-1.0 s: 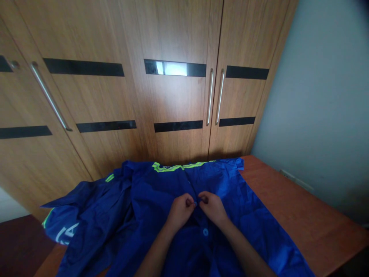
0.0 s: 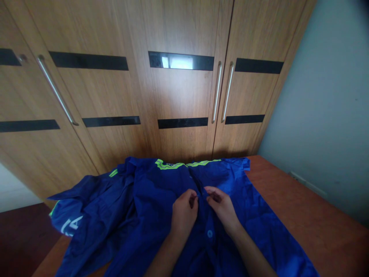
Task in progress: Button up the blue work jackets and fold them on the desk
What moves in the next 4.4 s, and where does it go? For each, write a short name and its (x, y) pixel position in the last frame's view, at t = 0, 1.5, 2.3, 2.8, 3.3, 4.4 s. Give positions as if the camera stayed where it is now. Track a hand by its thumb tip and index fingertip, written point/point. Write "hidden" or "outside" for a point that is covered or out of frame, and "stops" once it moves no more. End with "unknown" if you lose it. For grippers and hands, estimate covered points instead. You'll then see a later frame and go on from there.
left hand: (195, 198)/(198, 198) (196, 200)/(199, 200) (198, 200)/(198, 201) (199, 201)/(199, 202) (198, 202)/(200, 202) (184, 189)/(190, 187)
right hand: (207, 197)/(204, 189) (203, 199)/(199, 195) (205, 200)/(200, 197) (204, 196)/(206, 196) (205, 199)/(206, 198) (200, 183)/(195, 182)

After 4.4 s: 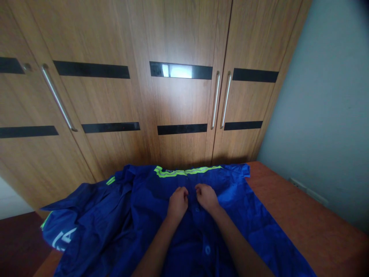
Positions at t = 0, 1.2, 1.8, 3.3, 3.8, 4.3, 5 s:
left hand: (183, 198)/(189, 196) (187, 194)/(188, 196) (190, 193)/(193, 192) (191, 192)/(191, 194) (191, 202)/(195, 201) (193, 217)/(195, 219) (187, 197)/(191, 194)
right hand: (200, 192)/(194, 190) (197, 193)/(194, 192) (195, 190)/(193, 188) (194, 189)/(194, 192) (196, 189)/(197, 193) (200, 188)/(196, 189) (208, 190)/(204, 187)

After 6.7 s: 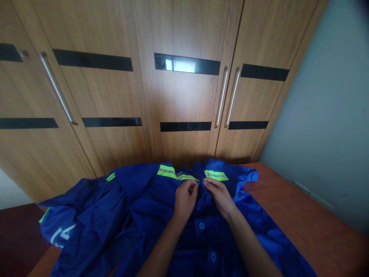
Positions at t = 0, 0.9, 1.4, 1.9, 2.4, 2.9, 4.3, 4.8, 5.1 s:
left hand: (197, 186)/(200, 187) (198, 186)/(200, 187) (197, 187)/(197, 189) (196, 190)/(198, 191) (193, 195)/(197, 188) (196, 204)/(203, 197) (190, 174)/(192, 174) (195, 178)/(198, 176) (197, 179)/(200, 177)
right hand: (205, 182)/(203, 179) (199, 188)/(198, 184) (200, 187)/(199, 187) (200, 187)/(199, 191) (202, 204)/(201, 205) (206, 190)/(199, 182) (208, 179)/(205, 175) (206, 184)/(202, 178) (205, 184)/(201, 177)

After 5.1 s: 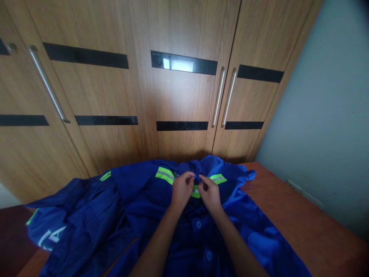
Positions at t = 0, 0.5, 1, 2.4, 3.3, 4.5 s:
left hand: (193, 178)/(196, 177) (192, 180)/(195, 178) (192, 178)/(193, 176) (197, 181)/(196, 183) (194, 185)/(196, 180) (190, 190)/(196, 184)
right hand: (201, 184)/(197, 177) (198, 188)/(195, 177) (193, 192)/(194, 176) (198, 182)/(201, 185) (200, 183)/(201, 185) (195, 166)/(195, 165)

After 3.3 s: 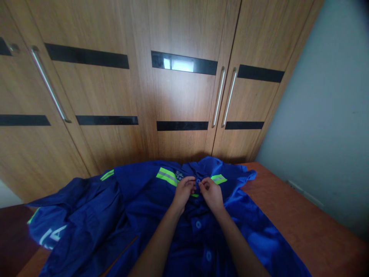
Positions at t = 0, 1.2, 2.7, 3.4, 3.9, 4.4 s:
blue work jacket with reflective stripes: (199, 229) (199, 227) (198, 225) (197, 223) (197, 219) (194, 207)
left hand: (193, 185)/(196, 180) (190, 190)/(195, 184) (194, 166)/(187, 163) (169, 155)/(172, 152) (158, 120)/(166, 112) (180, 130)/(176, 126)
right hand: (200, 183)/(201, 185) (194, 166)/(195, 165) (207, 179)/(204, 169) (220, 159)/(218, 153) (236, 125)/(231, 119) (205, 137)/(207, 122)

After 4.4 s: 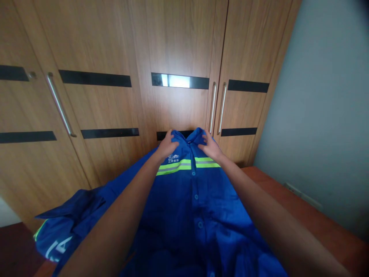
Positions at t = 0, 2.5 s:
blue work jacket with reflective stripes: (195, 214) (196, 247)
left hand: (179, 141)/(176, 137) (137, 201)/(136, 186)
right hand: (202, 145)/(203, 132) (218, 234)/(217, 217)

